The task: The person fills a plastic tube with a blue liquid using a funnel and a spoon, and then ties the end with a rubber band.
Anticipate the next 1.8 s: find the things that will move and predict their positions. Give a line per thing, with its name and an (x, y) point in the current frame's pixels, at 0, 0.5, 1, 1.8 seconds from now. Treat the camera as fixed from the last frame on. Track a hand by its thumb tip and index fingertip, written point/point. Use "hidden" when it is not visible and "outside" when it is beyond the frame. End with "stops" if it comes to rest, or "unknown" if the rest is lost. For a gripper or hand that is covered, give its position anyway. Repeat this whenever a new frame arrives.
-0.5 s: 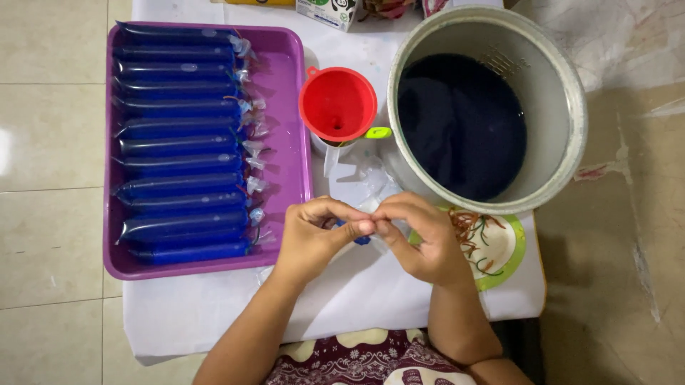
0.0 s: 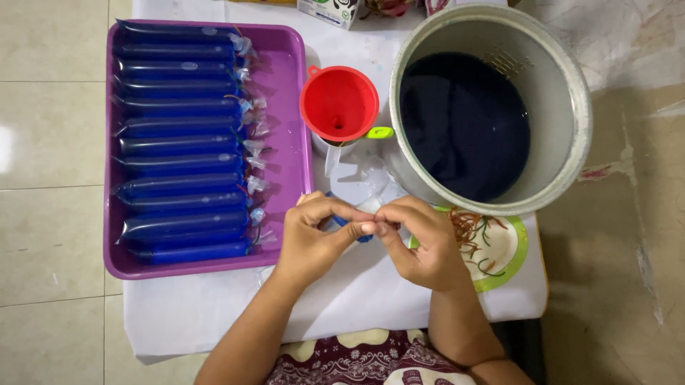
plastic tube of blue liquid: (354, 229) (350, 225) (351, 218) (346, 215)
red rubber band: hidden (378, 228) (362, 205) (372, 218)
left hand: (380, 226)/(371, 214) (375, 224)/(365, 213) (361, 198)/(353, 195) (305, 179)/(310, 184)
right hand: (375, 221)/(371, 222) (367, 242)/(374, 234) (373, 200)/(374, 198) (457, 215)/(447, 208)

